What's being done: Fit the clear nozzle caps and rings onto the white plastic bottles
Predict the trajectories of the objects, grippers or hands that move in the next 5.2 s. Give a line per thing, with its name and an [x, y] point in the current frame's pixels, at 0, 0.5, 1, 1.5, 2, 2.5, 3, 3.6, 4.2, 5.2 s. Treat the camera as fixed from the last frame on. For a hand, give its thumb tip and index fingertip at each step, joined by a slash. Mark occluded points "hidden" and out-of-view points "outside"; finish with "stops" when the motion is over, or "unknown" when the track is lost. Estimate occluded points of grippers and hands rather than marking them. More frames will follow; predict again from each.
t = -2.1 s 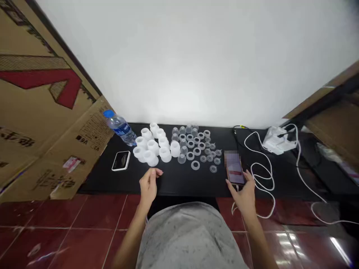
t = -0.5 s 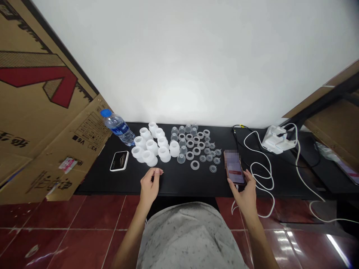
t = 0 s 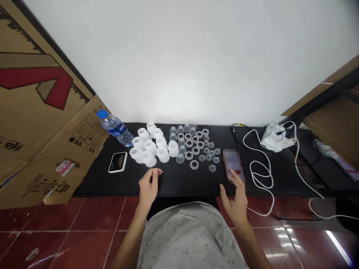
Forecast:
left hand: [156, 171]/[161, 172] [156, 171]/[161, 171] [156, 171]/[161, 170] [160, 176]/[165, 166] [149, 171]/[162, 163] [149, 168]/[162, 162] [148, 168]/[162, 162] stops
right hand: [222, 186]/[227, 176] [209, 181]/[216, 167] [212, 176]/[218, 165] [214, 168]/[211, 165] [212, 169]/[211, 163] [212, 169]/[211, 163] [241, 157]/[235, 150] [256, 163]/[239, 157] [250, 197]/[238, 186] [219, 170]/[213, 164]

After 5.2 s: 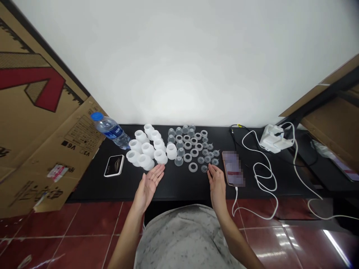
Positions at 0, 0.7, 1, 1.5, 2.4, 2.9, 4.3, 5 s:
clear nozzle tip: [204, 169] [204, 169] [204, 169] [204, 169] [198, 170] [197, 170] [195, 175] [194, 175]
left hand: [143, 171]/[160, 165] [154, 174]/[166, 162] [150, 172]/[164, 162] [168, 172]/[176, 168] [191, 178]/[194, 175] [186, 173]/[187, 172] [193, 179]/[192, 174] [191, 178]/[193, 175]
right hand: [218, 172]/[212, 166] [226, 169]/[210, 161] [229, 168]/[212, 162] [226, 167]/[211, 162] [209, 171]/[203, 167] [195, 170]/[196, 167] [195, 180]/[194, 170] [196, 179]/[196, 168]

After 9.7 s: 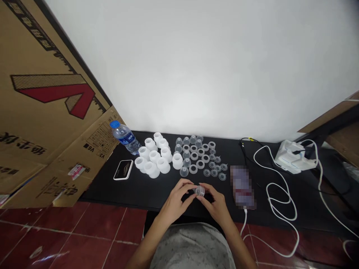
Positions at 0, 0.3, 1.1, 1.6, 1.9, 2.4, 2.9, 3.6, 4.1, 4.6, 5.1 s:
translucent screw ring: [200, 191] [201, 191] [198, 190] [198, 191] [197, 191] [171, 180] [169, 181] [167, 189] [174, 186] [172, 184] [174, 180]
clear nozzle tip: [198, 191] [199, 191] [197, 190] [196, 193] [195, 192] [171, 181] [169, 182] [167, 190] [173, 186] [171, 185] [173, 181]
white plastic bottle: [178, 161] [178, 161] [178, 161] [178, 161] [178, 161] [178, 161] [177, 162] [196, 186] [195, 188] [195, 183] [193, 184]
left hand: [194, 194]/[198, 188] [195, 195]/[200, 189] [192, 193]/[196, 191] [196, 199]/[202, 189] [196, 198]/[201, 188] [165, 181]/[171, 176] [162, 178]/[170, 176] [160, 180]/[171, 186] [177, 182]/[178, 180] [174, 180]/[178, 176] [171, 177]/[175, 168]
right hand: [199, 196]/[199, 184] [199, 196]/[199, 184] [198, 195]/[197, 184] [199, 195]/[199, 186] [199, 195]/[200, 187] [194, 187]/[191, 183] [178, 167]/[175, 160] [199, 190]/[201, 180] [193, 195]/[195, 180] [195, 192]/[200, 179] [198, 190]/[200, 178]

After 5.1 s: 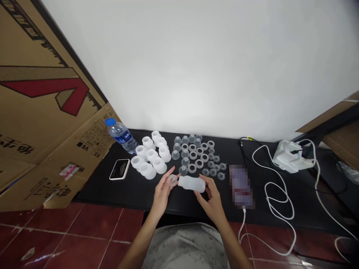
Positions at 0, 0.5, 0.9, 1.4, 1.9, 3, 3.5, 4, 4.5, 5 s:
translucent screw ring: [173, 180] [177, 183] [176, 187] [174, 189] [174, 188] [184, 186] stops
clear nozzle tip: [171, 181] [173, 183] [172, 187] hidden hidden [179, 187] stops
white plastic bottle: [192, 184] [191, 184] [191, 189] [188, 191] [188, 193] [198, 184] [198, 183] [197, 184] stops
left hand: [170, 177]/[174, 168] [179, 184]/[177, 177] [180, 184]/[177, 183] [173, 180]/[177, 183] [176, 180]/[177, 185] [185, 192]/[182, 180] [184, 190]/[182, 180] [183, 187]/[184, 182] [184, 191]/[184, 180] [183, 188]/[183, 184]
right hand: [197, 190]/[199, 177] [195, 192]/[198, 177] [196, 194]/[199, 186] [191, 201]/[196, 187] [193, 200]/[197, 191] [204, 186]/[205, 177] [205, 186]/[206, 176] stops

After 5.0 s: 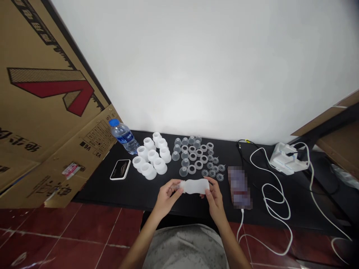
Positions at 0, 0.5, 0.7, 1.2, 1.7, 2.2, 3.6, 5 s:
translucent screw ring: [183, 187] [183, 186] [183, 186] [182, 180] [182, 170] [176, 166] [193, 180] [198, 174]
clear nozzle tip: [177, 188] [177, 187] [177, 187] [177, 177] [184, 165] [178, 161] [197, 180] [203, 174]
white plastic bottle: [197, 186] [197, 186] [197, 186] [197, 187] [174, 181] [171, 179] [179, 180] [185, 175]
clear dome cap: [183, 171] [183, 171] [183, 171] [183, 171] [188, 177] [193, 182] [201, 180] [204, 174]
left hand: [183, 188]/[183, 184] [183, 189]/[183, 183] [183, 189]/[183, 183] [188, 197]/[185, 191] [177, 184]/[177, 180] [172, 182]/[170, 176] [177, 184]/[172, 169] [175, 183]/[173, 175]
right hand: [206, 187]/[204, 179] [206, 187]/[204, 180] [206, 187]/[204, 180] [205, 193]/[205, 185] [191, 189]/[185, 182] [193, 188]/[190, 179] [207, 180]/[206, 179] [205, 181]/[208, 172]

